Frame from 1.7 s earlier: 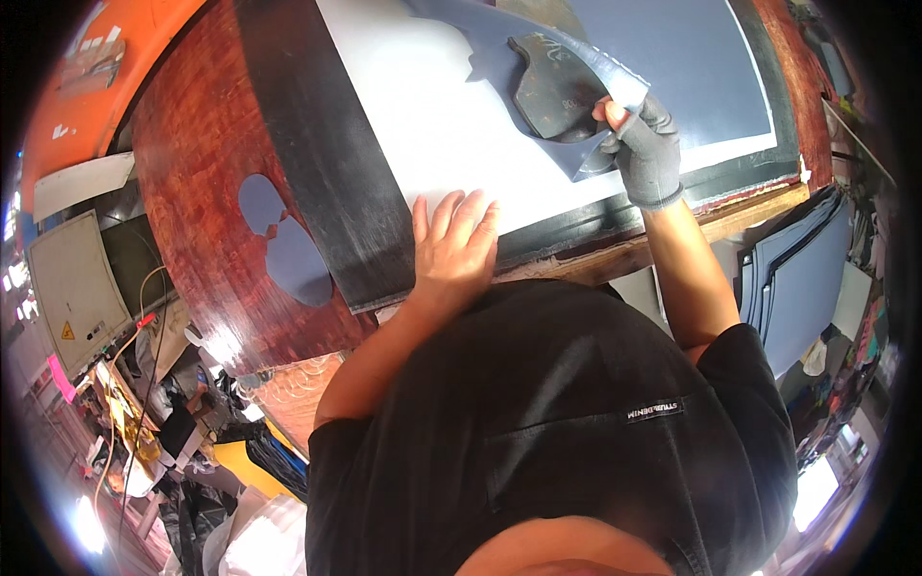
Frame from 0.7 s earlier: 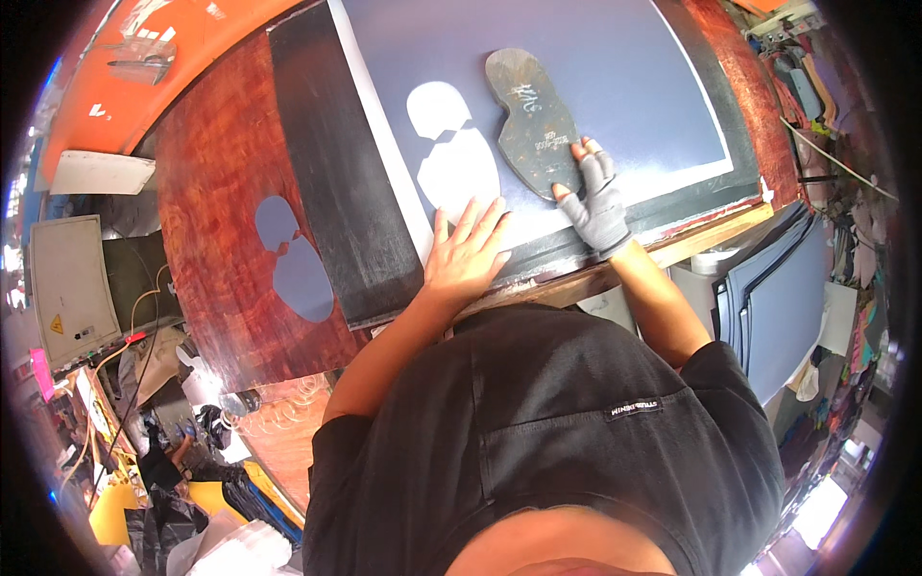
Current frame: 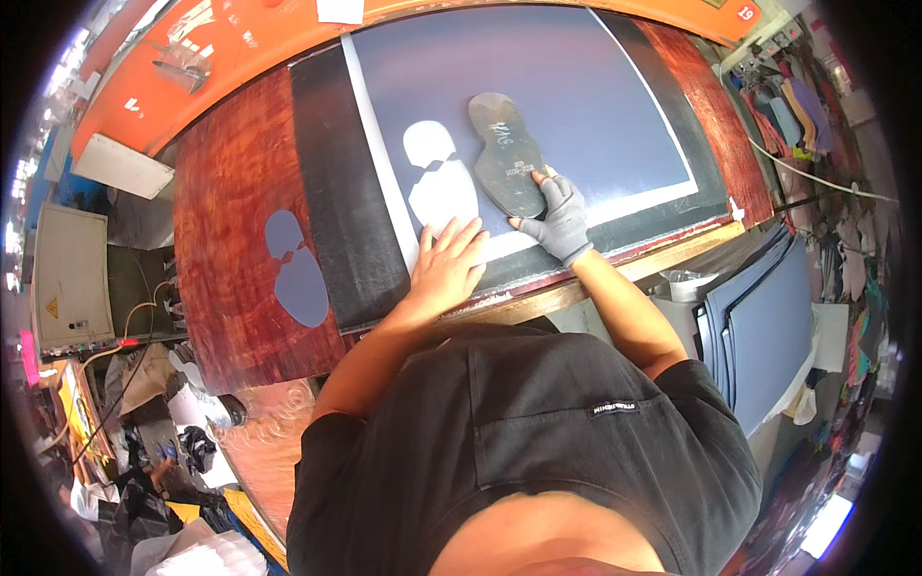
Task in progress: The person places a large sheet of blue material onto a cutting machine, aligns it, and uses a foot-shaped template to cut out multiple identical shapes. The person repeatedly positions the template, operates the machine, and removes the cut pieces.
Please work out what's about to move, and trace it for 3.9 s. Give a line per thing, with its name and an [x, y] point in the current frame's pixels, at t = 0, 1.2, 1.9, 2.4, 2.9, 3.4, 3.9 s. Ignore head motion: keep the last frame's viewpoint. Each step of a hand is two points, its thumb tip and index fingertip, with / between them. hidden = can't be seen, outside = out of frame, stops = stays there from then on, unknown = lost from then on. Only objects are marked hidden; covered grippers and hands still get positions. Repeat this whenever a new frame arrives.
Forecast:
large blue material sheet: [526, 108] [526, 108] [526, 108] [526, 108] [526, 108] [554, 122] [583, 177]
sliding wooden press table with black cutting board: [490, 166] [490, 166] [490, 166] [490, 166] [573, 162] [609, 193] [637, 288]
left hand: [479, 267]/[482, 235] [463, 98]/[466, 93] [471, 96]/[472, 92] [438, 199]/[428, 177] [487, 302]/[484, 300] [481, 283]/[473, 298] [477, 265]/[469, 277]
right hand: [516, 222]/[539, 172] [514, 231]/[533, 173] [518, 230]/[535, 177] [569, 236]/[582, 206] [645, 246]/[653, 248] [641, 236]/[649, 242] [662, 228]/[663, 230]

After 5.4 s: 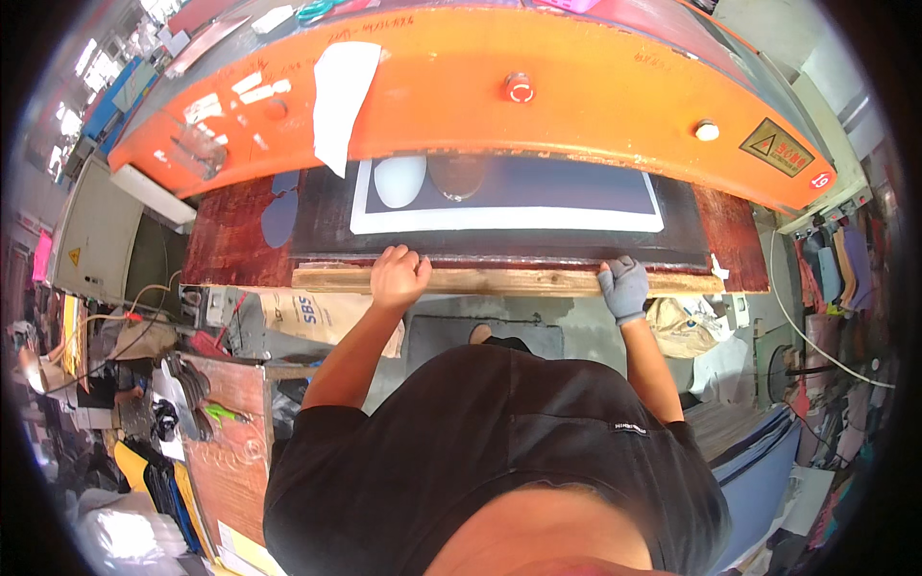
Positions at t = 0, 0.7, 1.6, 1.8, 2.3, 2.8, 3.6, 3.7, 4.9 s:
foot-shaped metal cutting die: [458, 174] [457, 272] [534, 336] [535, 339] [545, 329] stops
large blue material sheet: [507, 184] [513, 271] stops
sliding wooden press table with black cutting board: [490, 235] [490, 306] stops
blue sole-shaped cut pieces: hidden hidden [456, 354] [456, 354] [456, 354] [456, 354] [455, 336] [456, 336] [450, 318]
left hand: [423, 262]/[412, 271] [438, 397]/[427, 364] [432, 433]/[432, 403] [431, 433]/[431, 404] [430, 433]/[429, 403] [422, 352]/[414, 349] [419, 338]/[425, 337] [420, 340]/[426, 341] [440, 323]/[460, 301]
right hand: [601, 268]/[609, 274] [420, 316]/[458, 259] [528, 311]/[542, 275] [515, 339]/[545, 286] [569, 356]/[597, 324] [597, 398]/[611, 389] [487, 367]/[480, 340] [482, 358]/[471, 330] [458, 348]/[477, 335]

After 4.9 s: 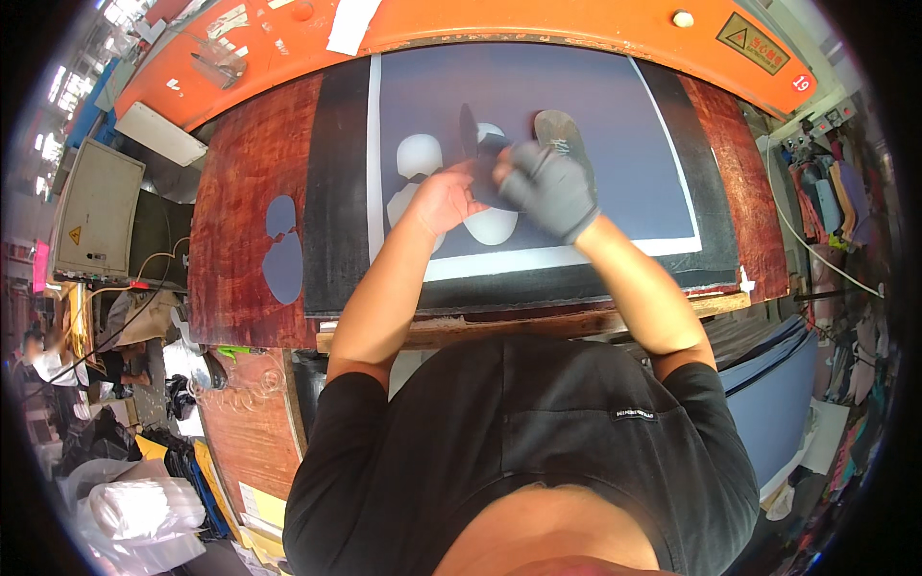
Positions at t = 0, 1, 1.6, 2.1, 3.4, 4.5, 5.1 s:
foot-shaped metal cutting die: [560, 144] [560, 144] [562, 168] [559, 170] [543, 184] hidden hidden
large blue material sheet: [526, 137] [526, 137] [526, 137] [526, 137] [540, 169] hidden hidden
sliding wooden press table with black cutting board: [504, 194] [504, 194] [504, 194] [504, 194] [566, 228] [739, 263] [739, 263]
blue sole-shaped cut pieces: [480, 166] [508, 186] [290, 235] [279, 248] [327, 314] hidden hidden
left hand: [470, 174]/[485, 159] [484, 187]/[487, 176] [271, 221]/[280, 216] [277, 235]/[261, 232] [571, 306]/[573, 280] [706, 277]/[709, 255] [679, 275]/[688, 247]
right hand: [497, 173]/[510, 166] [518, 149]/[506, 148] [561, 217]/[552, 207] [610, 276]/[614, 269] [604, 323]/[614, 301] [840, 248]/[840, 244] [851, 242]/[852, 239]

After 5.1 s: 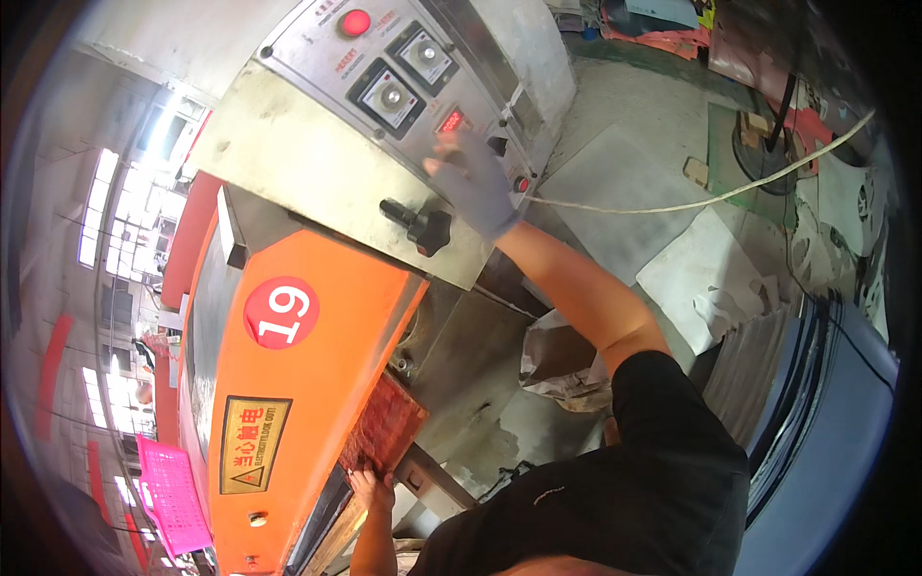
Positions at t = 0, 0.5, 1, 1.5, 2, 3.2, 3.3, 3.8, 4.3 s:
sliding wooden press table with black cutting board: [360, 461] [360, 461] [360, 461] [360, 461] [360, 461] [360, 461] [360, 461] [335, 541] outside
left hand: [392, 475]/[365, 460] [388, 480]/[362, 463] [386, 482]/[362, 466] [388, 482]/[361, 466] [387, 484]/[362, 468] [336, 542]/[329, 543] [329, 551]/[324, 552] [332, 556]/[331, 555] outside
right hand: [429, 168]/[442, 140] [369, 133]/[400, 97] [367, 130]/[392, 100] [369, 130]/[392, 102] [368, 132]/[390, 103] [398, 530]/[388, 515] [382, 533]/[370, 519] [360, 516]/[363, 507] outside

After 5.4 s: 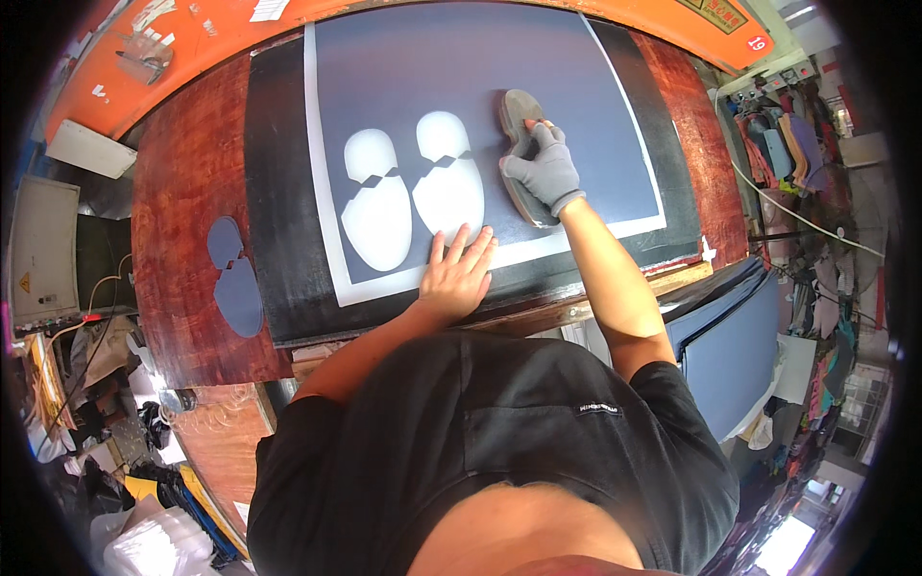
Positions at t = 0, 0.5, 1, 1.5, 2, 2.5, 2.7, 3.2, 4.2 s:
foot-shaped metal cutting die: [527, 158] [512, 160] [518, 160] [519, 163] [508, 158] [519, 186] [514, 220] [519, 242] [527, 285]
large blue material sheet: [475, 122] [475, 122] [475, 122] [475, 122] [493, 150] [546, 207] [536, 230] [531, 251] [520, 292]
sliding wooden press table with black cutting board: [447, 180] [447, 180] [447, 180] [447, 180] [470, 194] [517, 237] [527, 242] [519, 226] [503, 332]
blue sole-shaped cut pieces: [235, 278] [235, 278] [235, 278] [235, 278] [233, 281] [250, 310] [247, 323] [254, 354] [274, 419]
right hand: [498, 166]/[526, 122] [491, 183]/[513, 133] [489, 176]/[518, 130] [538, 165]/[563, 141] [578, 278]/[582, 278] [570, 269]/[573, 264] [701, 225]/[695, 217] [602, 233]/[609, 228] [537, 328]/[574, 288]

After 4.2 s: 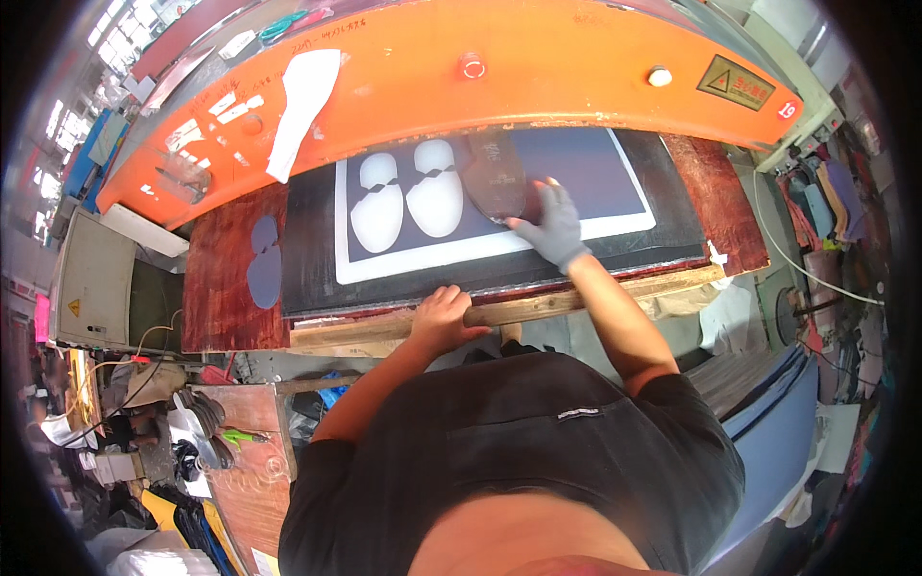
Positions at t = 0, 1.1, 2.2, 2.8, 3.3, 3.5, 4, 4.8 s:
foot-shaped metal cutting die: [494, 176] [572, 262] [550, 168] hidden hidden hidden [534, 170] [605, 274]
large blue material sheet: [490, 184] [490, 184] [498, 183] hidden hidden hidden [486, 192] [495, 275]
sliding wooden press table with black cutting board: [483, 230] [495, 313] [503, 226] [499, 185] [492, 173] [490, 179] [494, 245] [504, 319]
blue sole-shaped cut pieces: [264, 262] [264, 262] [264, 261] hidden hidden hidden [258, 268] [257, 387]
left hand: [484, 331]/[465, 309] [480, 394]/[476, 357] [449, 274]/[450, 250] [437, 201]/[431, 207] [438, 205]/[421, 200] [444, 210]/[421, 195] [477, 334]/[450, 315] [478, 413]/[476, 383]
right hand: [514, 224]/[540, 184] [557, 297]/[579, 248] [568, 285]/[576, 289] [633, 103]/[626, 108] [547, 183]/[557, 185] [550, 177]/[559, 180] [599, 275]/[607, 269] [598, 291]/[604, 257]

